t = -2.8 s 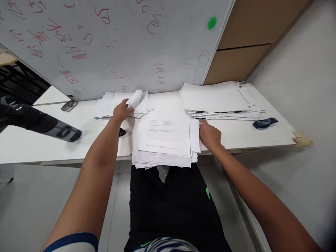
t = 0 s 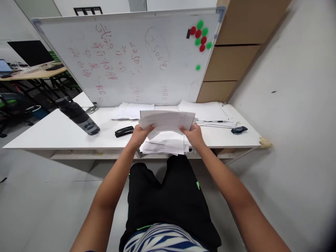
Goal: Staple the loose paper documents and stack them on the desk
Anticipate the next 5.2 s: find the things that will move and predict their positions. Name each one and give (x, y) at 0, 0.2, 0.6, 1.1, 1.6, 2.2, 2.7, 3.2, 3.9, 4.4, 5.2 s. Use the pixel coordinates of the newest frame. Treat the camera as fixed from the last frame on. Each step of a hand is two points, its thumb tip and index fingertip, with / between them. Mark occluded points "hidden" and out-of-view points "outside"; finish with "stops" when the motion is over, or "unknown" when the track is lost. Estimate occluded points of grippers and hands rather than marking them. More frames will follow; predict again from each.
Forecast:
black stapler: (124, 131) (124, 131) (124, 131) (124, 131) (127, 130) (128, 131) (126, 130) (127, 131) (133, 130) (133, 127) (127, 129)
printed form sheets: (167, 121) (168, 128) (166, 130) (169, 142) (171, 141) (149, 131) (153, 128) (145, 133) (144, 133) (144, 133) (146, 130)
left hand: (155, 125)/(154, 122) (158, 132)/(156, 129) (155, 132)/(154, 131) (157, 142)/(157, 140) (128, 132)/(121, 128) (127, 133)/(123, 129) (127, 132)/(123, 129) (130, 134)/(125, 130) (137, 123)/(133, 121) (135, 119)/(132, 117) (120, 127)/(123, 132)
right hand: (179, 126)/(180, 122) (181, 130)/(180, 127) (183, 132)/(181, 131) (186, 138)/(184, 136) (185, 138)/(184, 138) (158, 126)/(160, 127) (162, 123)/(164, 124) (153, 129)/(153, 129) (153, 129)/(152, 126) (153, 128)/(151, 126) (157, 122)/(156, 124)

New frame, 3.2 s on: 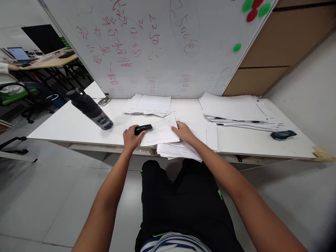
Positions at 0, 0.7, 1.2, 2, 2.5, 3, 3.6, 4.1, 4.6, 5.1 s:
printed form sheets: (160, 130) (159, 130) (159, 130) (162, 127) (176, 127) (185, 131) stops
left hand: (144, 131)/(139, 126) (151, 118)/(147, 116) (150, 114)/(147, 111) (134, 123)/(137, 128) stops
right hand: (172, 127)/(171, 127) (172, 128)/(170, 124) (173, 127)/(170, 124) (178, 120)/(176, 122) (196, 121)/(194, 123) (216, 127)/(219, 124) (216, 130)/(215, 128) (216, 129)/(220, 122) (216, 128)/(218, 123) (216, 128)/(215, 124)

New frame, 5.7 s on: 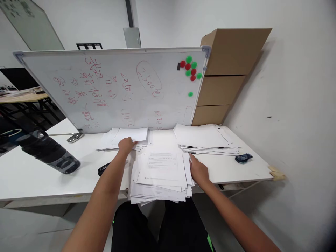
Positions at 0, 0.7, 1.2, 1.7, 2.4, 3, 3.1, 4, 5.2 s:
black stapler: (106, 168) (106, 168) (106, 168) (106, 168) (106, 168) (106, 168) (106, 168) (115, 167) (122, 167)
sheets with bold printed text: (131, 136) (132, 125) (168, 155) (167, 169) (161, 164) (159, 168) (160, 168) (145, 171) (136, 169)
left hand: (138, 142)/(132, 143) (131, 131)/(131, 137) (150, 170)/(160, 154) (127, 190)/(143, 163) (149, 174)/(146, 166) (148, 173)/(146, 167) (147, 171)/(145, 166) (116, 169)/(115, 162) (126, 153)/(120, 150)
right hand: (189, 160)/(189, 155) (189, 161)/(189, 157) (193, 167)/(184, 151) (189, 171)/(185, 165) (182, 168)/(178, 163) (181, 172)/(178, 168) (182, 171)/(180, 169) (159, 164)/(159, 164) (147, 162)/(145, 157)

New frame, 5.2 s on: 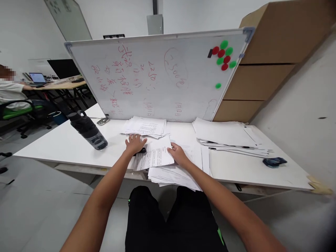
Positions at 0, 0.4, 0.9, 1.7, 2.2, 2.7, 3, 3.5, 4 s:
sheets with bold printed text: (155, 153) (155, 155) (155, 155) (154, 154) (168, 152) (181, 152) (183, 154) (178, 158) (178, 158)
left hand: (146, 138)/(140, 136) (146, 140)/(141, 135) (146, 138)/(140, 134) (140, 146)/(139, 149) (135, 143)/(136, 148) (135, 142)/(135, 148) (134, 142)/(135, 148) (135, 142)/(136, 147) (133, 142)/(132, 147)
right hand: (167, 149)/(164, 144) (168, 149)/(165, 143) (167, 149)/(163, 144) (166, 149)/(165, 150) (182, 147)/(181, 149) (198, 150)/(195, 148) (200, 153)/(198, 152) (209, 151)/(213, 150) (213, 156)/(215, 152)

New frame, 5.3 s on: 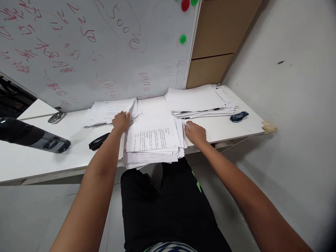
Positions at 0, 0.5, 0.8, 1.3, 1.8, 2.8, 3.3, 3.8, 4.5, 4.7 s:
blank-backed white sheets: (117, 111) (126, 107) (136, 102) (150, 136) (151, 138) (150, 134) (150, 125) (152, 134) (156, 135) (141, 131)
right hand: (187, 126)/(187, 124) (187, 126)/(187, 124) (190, 122)/(188, 121) (178, 141)/(176, 129) (179, 141)/(182, 146) (181, 134)/(179, 131) (170, 135)/(171, 131) (175, 137)/(175, 135) (172, 132)/(172, 129) (153, 128)/(155, 127)

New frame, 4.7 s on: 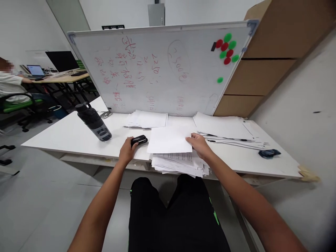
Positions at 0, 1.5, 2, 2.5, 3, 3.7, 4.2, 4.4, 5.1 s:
blank-backed white sheets: (170, 140) (156, 142) (157, 143) (156, 143) (182, 138) (183, 143) stops
left hand: (137, 143)/(134, 138) (152, 131)/(147, 126) (151, 132)/(146, 128) (133, 137)/(136, 140) (132, 137)/(135, 141) (142, 122)/(142, 122) (162, 122)/(156, 120) (162, 122)/(156, 121) (162, 126)/(155, 121)
right hand: (186, 139)/(187, 139) (170, 137)/(168, 136) (170, 136)/(168, 135) (168, 142)/(170, 133) (198, 141)/(197, 138) (207, 144)/(209, 140) stops

